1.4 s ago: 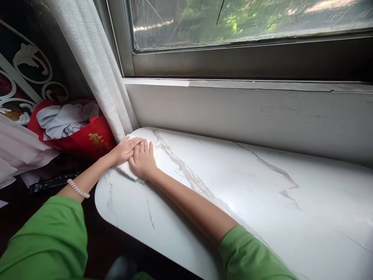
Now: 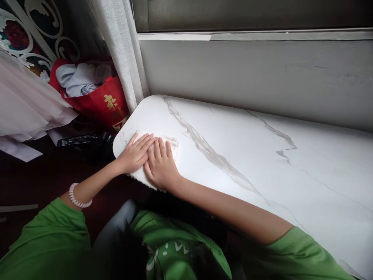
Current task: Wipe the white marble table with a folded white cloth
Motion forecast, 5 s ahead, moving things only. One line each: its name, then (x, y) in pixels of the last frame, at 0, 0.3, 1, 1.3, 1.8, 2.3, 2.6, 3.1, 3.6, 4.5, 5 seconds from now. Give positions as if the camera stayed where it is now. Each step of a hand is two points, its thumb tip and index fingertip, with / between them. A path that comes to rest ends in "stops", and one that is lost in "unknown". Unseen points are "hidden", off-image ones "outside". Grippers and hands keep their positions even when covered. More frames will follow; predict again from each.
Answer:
folded white cloth: (151, 159) (156, 156) (194, 109) (199, 121) (218, 184) (234, 157) (257, 125) (260, 123) (272, 180) (288, 146) (295, 125)
left hand: (147, 153)/(157, 139) (154, 147)/(160, 132) (191, 102)/(196, 96) (202, 115)/(201, 107) (215, 181)/(220, 161) (233, 150)/(237, 135) (257, 120)/(260, 110) (262, 119)/(264, 109) (277, 176)/(274, 154) (298, 143)/(302, 129) (302, 123)/(305, 109)
right hand: (145, 162)/(150, 143) (152, 155)/(156, 137) (195, 102)/(195, 96) (199, 117)/(200, 108) (219, 185)/(223, 160) (236, 152)/(235, 133) (260, 122)/(256, 108) (267, 122)/(263, 109) (282, 178)/(278, 154) (300, 140)/(294, 124) (309, 122)/(302, 108)

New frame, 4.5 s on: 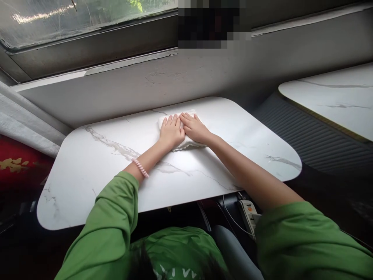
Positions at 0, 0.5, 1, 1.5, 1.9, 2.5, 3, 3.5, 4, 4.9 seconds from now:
folded white cloth: (181, 131) (178, 116) (190, 140) (200, 159) (206, 151) (196, 113) (195, 112) (209, 125) (252, 153) (229, 115)
left hand: (182, 128)/(180, 117) (178, 114)/(176, 105) (193, 136)/(188, 124) (204, 156)/(199, 140) (214, 147)/(207, 131) (202, 111)/(195, 101) (203, 112)/(197, 101) (224, 129)/(212, 112) (283, 160)/(261, 133) (244, 113)/(234, 101)
right hand: (183, 125)/(176, 115) (181, 111)/(175, 104) (195, 135)/(187, 123) (206, 158)/(198, 139) (213, 141)/(202, 129) (201, 107)/(192, 102) (202, 108)/(194, 101) (216, 123)/(209, 110) (266, 148)/(257, 131) (239, 110)/(229, 101)

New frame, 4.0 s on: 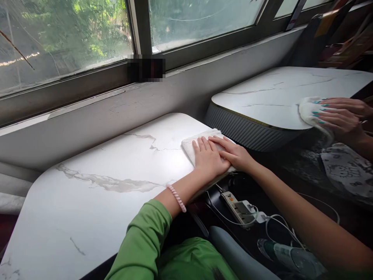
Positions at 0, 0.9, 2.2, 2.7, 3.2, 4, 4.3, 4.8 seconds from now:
folded white cloth: (209, 156) (186, 128) (206, 145) (211, 154) (193, 149) (161, 128) (161, 129) (174, 151)
left hand: (228, 156)/(209, 139) (195, 126)/(185, 117) (221, 146)/(206, 132) (228, 157)/(213, 141) (204, 148)/(193, 135) (166, 125)/(161, 119) (166, 127)/(160, 121) (183, 150)/(173, 137)
right hand: (216, 149)/(206, 138) (191, 124)/(183, 118) (212, 142)/(204, 133) (220, 152)/(210, 141) (199, 144)/(189, 135) (165, 124)/(159, 120) (165, 126)/(159, 121) (178, 146)/(171, 137)

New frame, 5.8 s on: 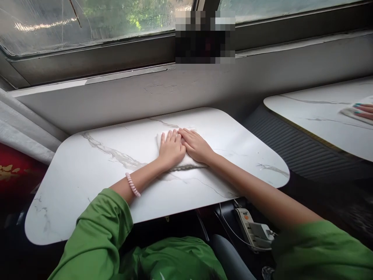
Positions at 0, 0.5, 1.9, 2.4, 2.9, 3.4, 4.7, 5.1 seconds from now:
folded white cloth: (181, 150) (165, 126) (163, 187) (140, 137) (137, 131) (137, 149) (116, 140) (111, 172)
left hand: (181, 144)/(179, 133) (164, 122)/(165, 116) (162, 189)/(162, 169) (137, 132)/(139, 126) (135, 125)/(138, 122) (137, 143)/(139, 136) (112, 137)/(115, 131) (106, 168)/(110, 157)
right hand: (183, 141)/(176, 133) (168, 121)/(163, 116) (164, 184)/(156, 166) (141, 132)/(137, 127) (139, 126)/(136, 121) (140, 143)/(138, 133) (114, 137)/(112, 129) (108, 169)/(106, 155)

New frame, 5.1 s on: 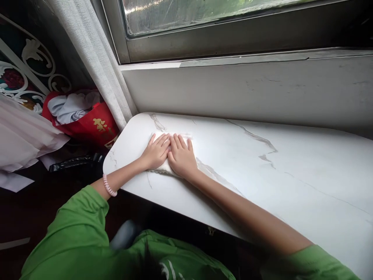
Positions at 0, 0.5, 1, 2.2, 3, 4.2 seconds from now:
folded white cloth: (170, 154) (153, 182) (146, 132) (126, 157) (143, 131) (150, 154)
left hand: (168, 149)/(172, 140) (149, 178)/(155, 163) (144, 127)/(149, 122) (124, 151)/(130, 142) (142, 126)/(148, 121) (150, 148)/(157, 140)
right hand: (170, 150)/(170, 137) (150, 179)/(149, 160) (145, 128)/(148, 119) (123, 154)/(128, 140) (144, 126)/(146, 119) (153, 149)/(155, 137)

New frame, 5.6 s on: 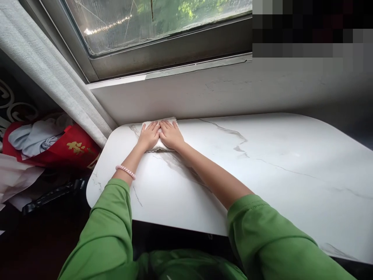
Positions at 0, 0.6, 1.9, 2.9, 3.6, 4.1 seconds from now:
folded white cloth: (160, 135) (179, 176) (186, 129) (236, 198) (225, 155) (215, 129)
left hand: (158, 132)/(161, 126) (182, 171)/(183, 157) (185, 126)/(188, 120) (247, 199)/(241, 173) (227, 154)/(227, 140) (213, 127)/(216, 118)
right hand: (161, 133)/(160, 123) (186, 171)/(180, 155) (190, 126)/(187, 117) (247, 195)/(240, 168) (231, 152)/(222, 136) (218, 126)/(215, 117)

